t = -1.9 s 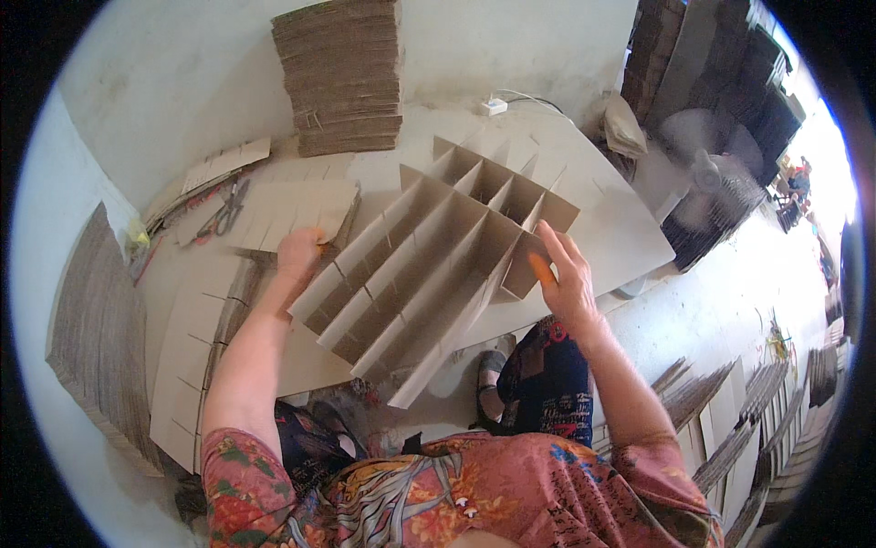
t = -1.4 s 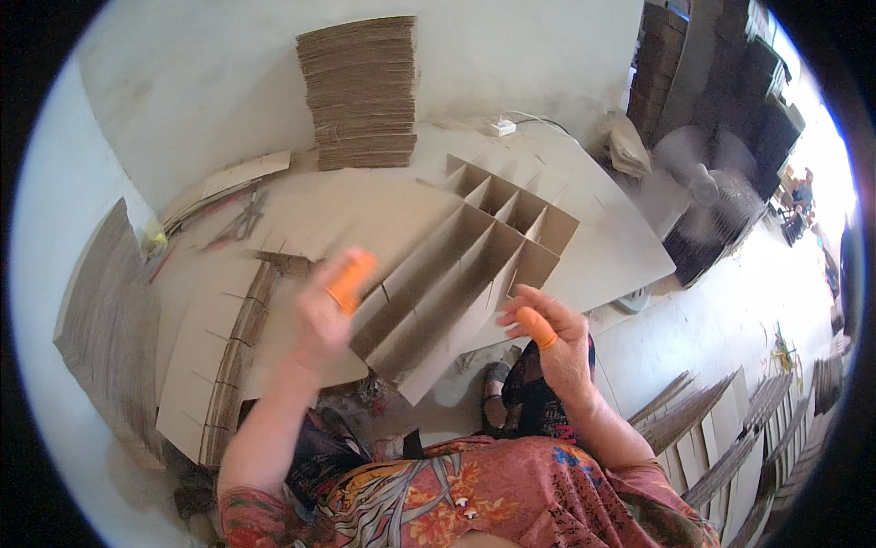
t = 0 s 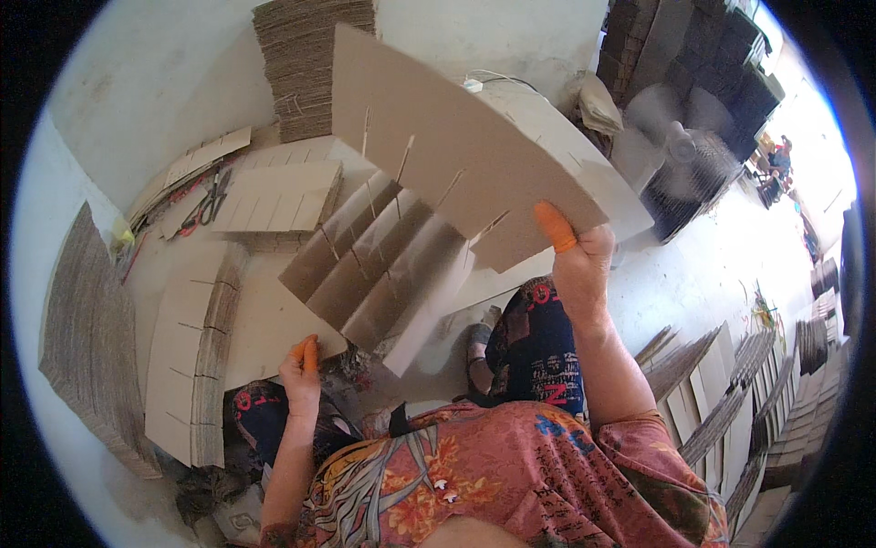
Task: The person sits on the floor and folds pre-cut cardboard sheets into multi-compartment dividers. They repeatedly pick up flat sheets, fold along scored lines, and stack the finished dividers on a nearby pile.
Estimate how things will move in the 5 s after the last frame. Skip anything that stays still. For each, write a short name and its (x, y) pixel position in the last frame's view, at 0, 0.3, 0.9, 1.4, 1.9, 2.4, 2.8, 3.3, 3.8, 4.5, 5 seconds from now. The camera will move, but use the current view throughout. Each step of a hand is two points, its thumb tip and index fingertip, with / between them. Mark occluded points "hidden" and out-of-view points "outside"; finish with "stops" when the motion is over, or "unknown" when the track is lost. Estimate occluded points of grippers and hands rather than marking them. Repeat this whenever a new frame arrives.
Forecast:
cardboard grid divider: (404, 247) (404, 247) (404, 247) (452, 214) (457, 209) (457, 209) (457, 209) (457, 209) (457, 209) (465, 207) (472, 216)
short slotted cardboard sheet: (458, 151) (454, 158) (435, 191) (459, 214) (462, 201) (462, 201) hidden hidden hidden hidden hidden
short slotted cardboard sheet: (278, 196) (278, 196) (278, 196) (278, 196) (279, 196) (305, 165) (491, 166) (448, 205) (443, 241) (435, 248) hidden
left hand: (313, 345)/(316, 339) (312, 343)/(316, 337) (314, 344)/(317, 336) (309, 333)/(309, 324) (303, 227)/(300, 211) (302, 197)/(304, 175) (406, 242)/(392, 193) (354, 181)/(352, 171) (345, 212)/(343, 199) (357, 237)/(350, 217) (464, 314)/(457, 271)
right hand: (536, 210)/(533, 201) (524, 210)/(522, 203) (498, 227)/(495, 221) (515, 243)/(515, 239) (540, 244)/(553, 218) (540, 234)/(533, 212) (575, 216)/(566, 204) (512, 259)/(509, 250) (518, 273)/(537, 221) (499, 285)/(497, 232) (457, 261)/(480, 227)

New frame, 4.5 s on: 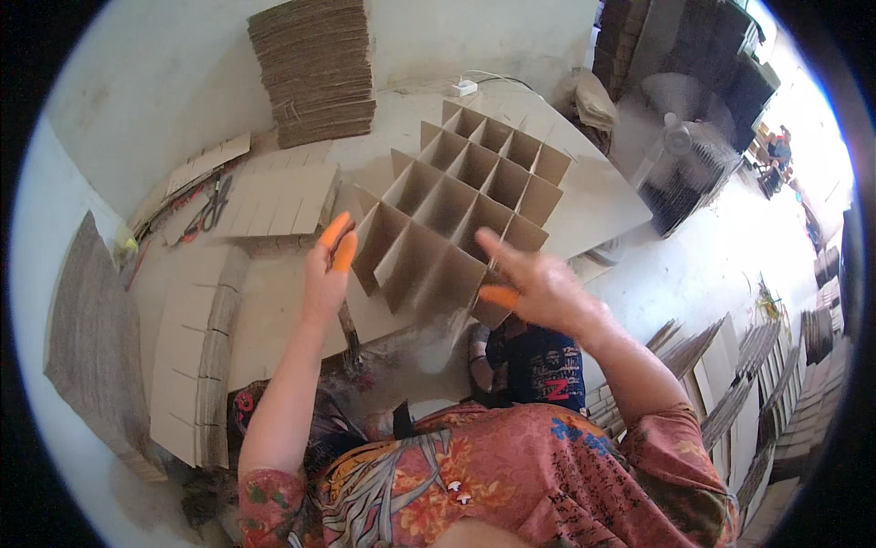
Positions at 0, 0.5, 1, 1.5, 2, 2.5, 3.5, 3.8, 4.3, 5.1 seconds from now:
cardboard grid divider: (461, 205) (470, 215) (650, 247) (748, 383) (676, 374) stops
short slotted cardboard sheet: (278, 200) (278, 200) (278, 200) (278, 200) (278, 200) (278, 203) (345, 208) (453, 265) (459, 267) (417, 262)
long slotted cardboard strip: (188, 349) (188, 349) (188, 349) (188, 349) (188, 349) (188, 349) (188, 349) (188, 349) (188, 349) (211, 378)
left hand: (356, 239)/(348, 219) (464, 313)/(456, 270) (418, 371)/(423, 362) (414, 382)/(417, 373) (401, 353)/(404, 338) (307, 235)/(304, 217) (372, 276)/(381, 256) (403, 329)/(399, 300) (303, 228)/(286, 217) (228, 302)/(224, 307)
right hand: (498, 282)/(494, 230) (456, 260)/(478, 225) (644, 286)/(657, 248) (679, 395)/(698, 385) (660, 402)/(680, 392) (620, 342)/(637, 317) (485, 325)/(471, 316) (509, 304)/(501, 295) (509, 305)/(498, 300) (485, 332)/(483, 333)

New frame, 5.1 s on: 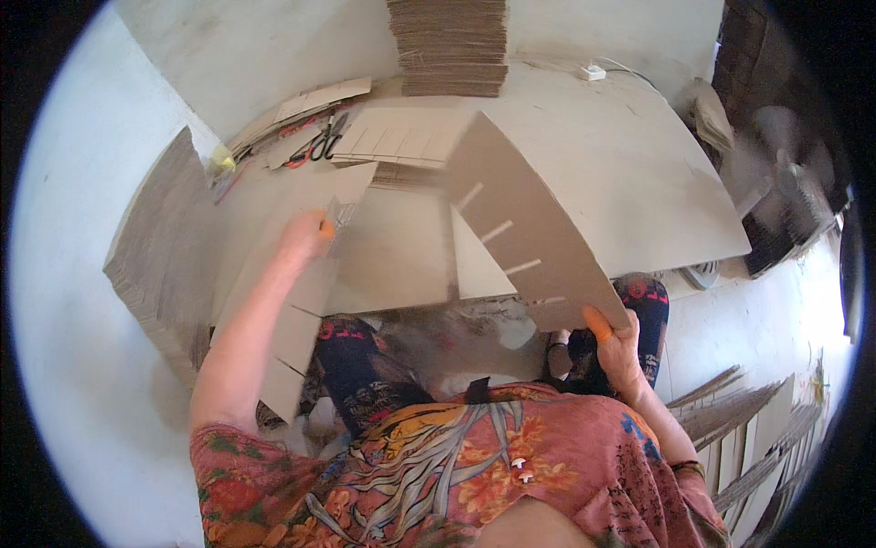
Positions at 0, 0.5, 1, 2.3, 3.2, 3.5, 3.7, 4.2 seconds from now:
short slotted cardboard sheet: (534, 226) (495, 215) (490, 223) (494, 208) (501, 238) (478, 220) (468, 199) (504, 224)
long slotted cardboard strip: (304, 288) (474, 347) (440, 351) (491, 357) (465, 375) (472, 375) (483, 379) (478, 368)
long slotted cardboard strip: hidden (282, 252) (277, 261) (402, 322) (461, 348) (454, 355) (461, 347) (474, 343)
long slotted cardboard strip: hidden hidden hidden (317, 245) (275, 253) (307, 259) (351, 318) (436, 313)
left hand: (328, 227)/(322, 231) (513, 280)/(508, 282) (329, 239)/(306, 227) (485, 249)/(479, 249) (309, 230)/(300, 230) (321, 207)/(311, 213) (396, 213)/(390, 214) (413, 228)/(399, 214)
right hand: (584, 312)/(580, 313) (560, 265)/(555, 262) (544, 257)/(543, 212) (569, 278)/(550, 228) (547, 258)/(552, 254) (552, 269)/(558, 266) (553, 263)/(554, 254) (559, 252)/(563, 253)

